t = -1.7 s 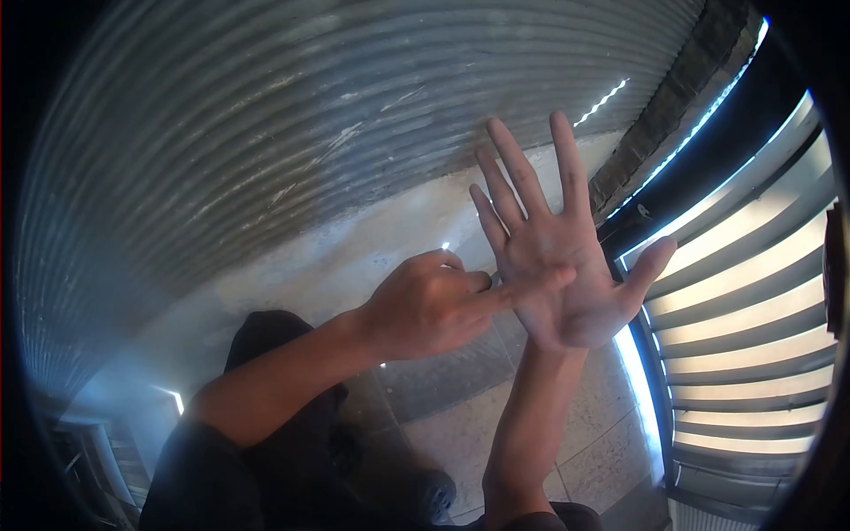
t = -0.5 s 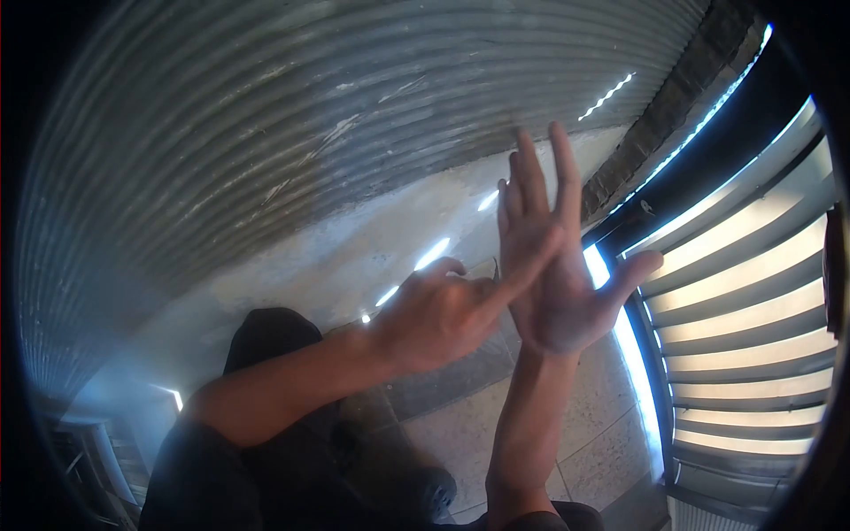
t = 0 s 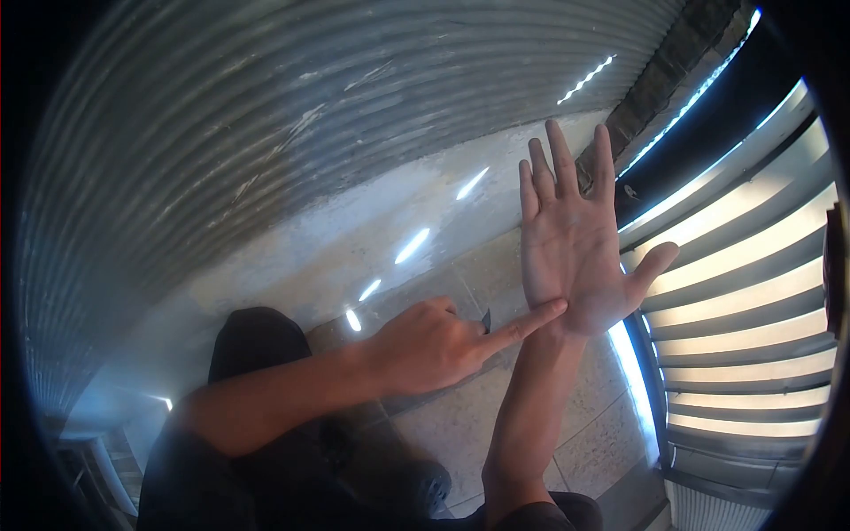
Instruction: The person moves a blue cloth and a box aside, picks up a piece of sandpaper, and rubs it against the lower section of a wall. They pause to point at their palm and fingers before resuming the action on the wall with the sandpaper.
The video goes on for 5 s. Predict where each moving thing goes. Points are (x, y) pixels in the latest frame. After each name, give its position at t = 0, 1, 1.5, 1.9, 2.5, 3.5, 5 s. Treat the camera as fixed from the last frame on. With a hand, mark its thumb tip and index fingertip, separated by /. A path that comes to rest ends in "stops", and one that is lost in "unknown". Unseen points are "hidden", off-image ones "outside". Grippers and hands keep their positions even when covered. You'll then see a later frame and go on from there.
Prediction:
folded brown sandpaper with blue backing: (483, 323) (475, 316) (466, 292) (456, 266) (562, 203) (576, 251) (459, 255)
left hand: (477, 348)/(543, 307) (468, 340)/(537, 302) (464, 355)/(510, 276) (485, 275)/(467, 174) (326, 184)/(463, 171) (440, 271)/(512, 312) (421, 245)/(524, 262)
right hand: (680, 255)/(595, 136) (676, 259)/(594, 138) (658, 247)/(579, 146) (502, 272)/(502, 222) (573, 223)/(573, 184) (578, 245)/(586, 244) (464, 250)/(456, 244)

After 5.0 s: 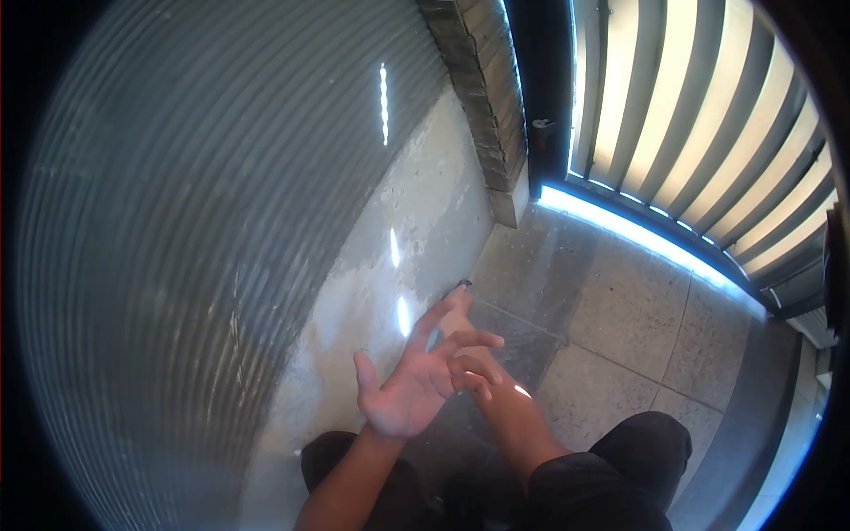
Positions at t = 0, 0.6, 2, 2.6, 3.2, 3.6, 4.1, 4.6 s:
folded brown sandpaper with blue backing: (462, 285) (460, 280) (445, 251) (452, 279) (450, 314) (366, 219) (437, 276) (431, 350)
left hand: (340, 350)/(444, 294) (325, 366)/(452, 336) (294, 468)/(371, 509) (460, 444)/(470, 433) (469, 443)/(447, 441) (460, 461)/(453, 451) (466, 465)/(460, 454) (470, 467)/(454, 463)
right hand: (461, 279)/(455, 278) (454, 279)/(463, 269) (420, 270)/(432, 249) (443, 279)/(445, 270) (444, 307)/(444, 302) (361, 265)/(360, 225) (413, 304)/(418, 287) (416, 349)/(427, 337)

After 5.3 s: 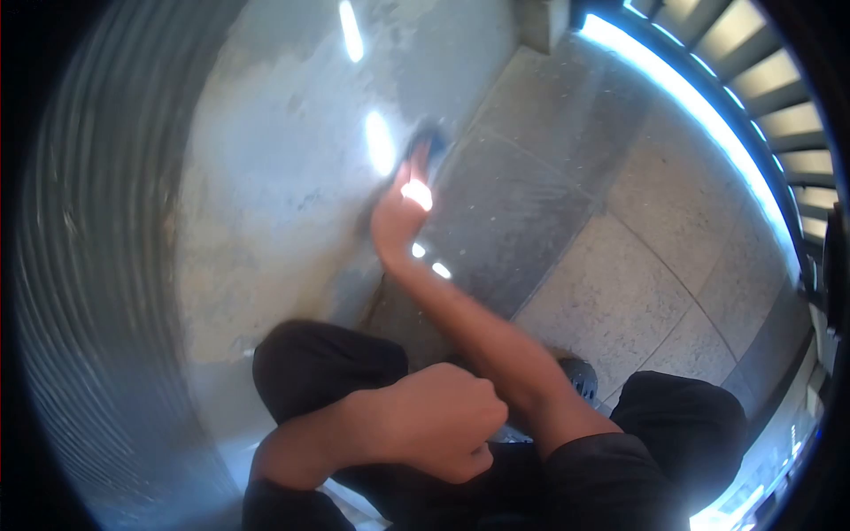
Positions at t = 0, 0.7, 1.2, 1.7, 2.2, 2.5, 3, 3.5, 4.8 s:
folded brown sandpaper with blue backing: (428, 143) (433, 60) (401, 216) (369, 39) (273, 233) (241, 128) (213, 121) (182, 219) (351, 101)
left hand: (480, 445)/(458, 430) (466, 449)/(462, 440) (486, 445)/(479, 445) (482, 473)/(475, 462) (458, 481)/(452, 475) (447, 485)/(442, 481) (448, 480)/(443, 472) (448, 468)/(438, 460) (442, 459)/(435, 453)
right hand: (396, 171)/(413, 143) (419, 95)/(421, 83) (390, 231)/(395, 216) (364, 87)/(370, 43) (294, 246)/(259, 232) (266, 174)/(240, 125) (246, 166)/(209, 124) (206, 211)/(147, 207) (346, 28)/(340, 28)

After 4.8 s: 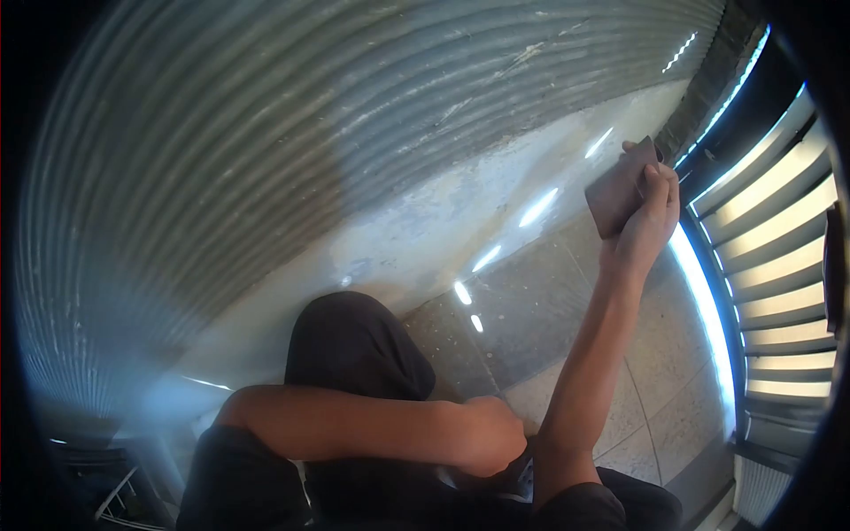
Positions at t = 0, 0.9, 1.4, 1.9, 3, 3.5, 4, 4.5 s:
folded brown sandpaper with blue backing: (619, 190) (519, 150) (541, 140) (567, 168) (608, 168) (594, 147) (608, 188) (607, 248)
left hand: (487, 457)/(475, 454) (484, 442)/(478, 437) (484, 442)/(477, 439) (483, 442)/(476, 438) (485, 417)/(483, 413) (486, 417)/(483, 414) (550, 372)/(535, 366) (585, 233)/(566, 222)
right hand: (648, 168)/(643, 163) (531, 158)/(526, 141) (556, 151)/(546, 135) (566, 149)/(584, 132) (601, 149)/(612, 126) (584, 132)/(597, 127) (625, 159)/(617, 151) (609, 227)/(601, 212)

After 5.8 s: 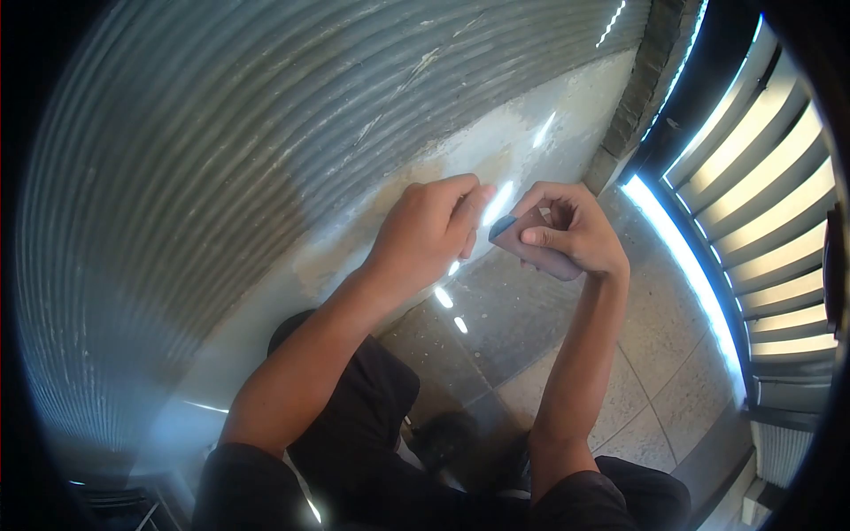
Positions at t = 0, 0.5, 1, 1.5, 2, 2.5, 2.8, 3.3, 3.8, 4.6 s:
folded brown sandpaper with blue backing: (534, 242) (536, 241) (548, 238) (548, 240) (550, 247) (562, 228) (592, 211) (618, 96) (618, 81) (595, 93)
left hand: (484, 200)/(476, 216) (502, 224)/(479, 245) (497, 220)/(490, 227) (509, 234)/(510, 209) (512, 246)/(512, 238) (538, 202)/(532, 203) (584, 184)/(578, 191) (590, 245)/(601, 218) (592, 242)/(603, 222) (586, 236)/(593, 226)
right hand: (520, 233)/(519, 217) (528, 238)/(526, 213) (546, 233)/(543, 208) (548, 230)/(538, 189) (541, 245)/(535, 207) (559, 221)/(549, 197) (602, 207)/(575, 183) (624, 90)/(631, 84) (624, 80)/(623, 63) (613, 86)/(611, 70)

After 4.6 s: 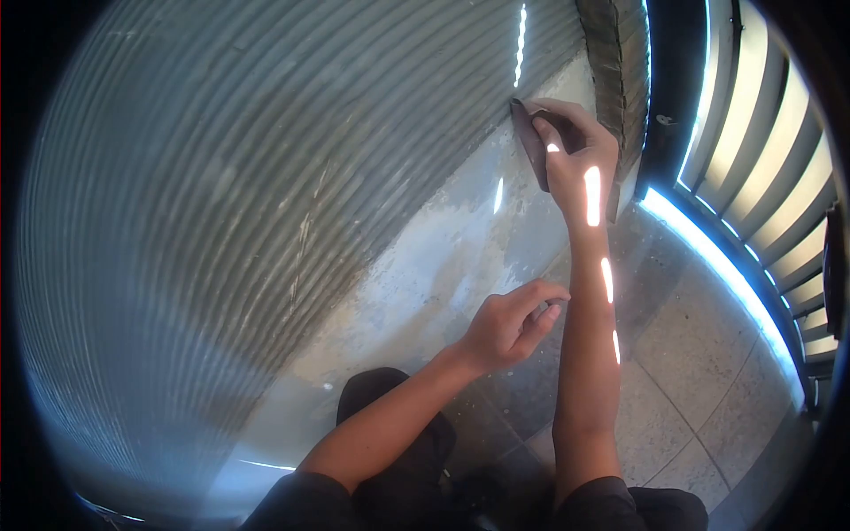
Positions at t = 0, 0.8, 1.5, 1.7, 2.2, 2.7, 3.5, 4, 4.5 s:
folded brown sandpaper with blue backing: (534, 141) (477, 210) (373, 283) (400, 274) (475, 207) (399, 278) (410, 260) (429, 236) (428, 239)
left hand: (553, 309)/(561, 296) (510, 401)/(500, 387) (495, 386)/(501, 374) (501, 393)/(491, 380) (504, 409)/(495, 392) (501, 417)/(498, 400) (502, 421)/(493, 405) stops
right hand: (552, 122)/(543, 105) (456, 219)/(488, 166) (372, 268)/(370, 258) (390, 265)/(387, 257) (453, 207)/(462, 202) (410, 260)/(407, 252) (427, 240)/(420, 232) (439, 221)/(435, 211) (440, 231)/(428, 220)

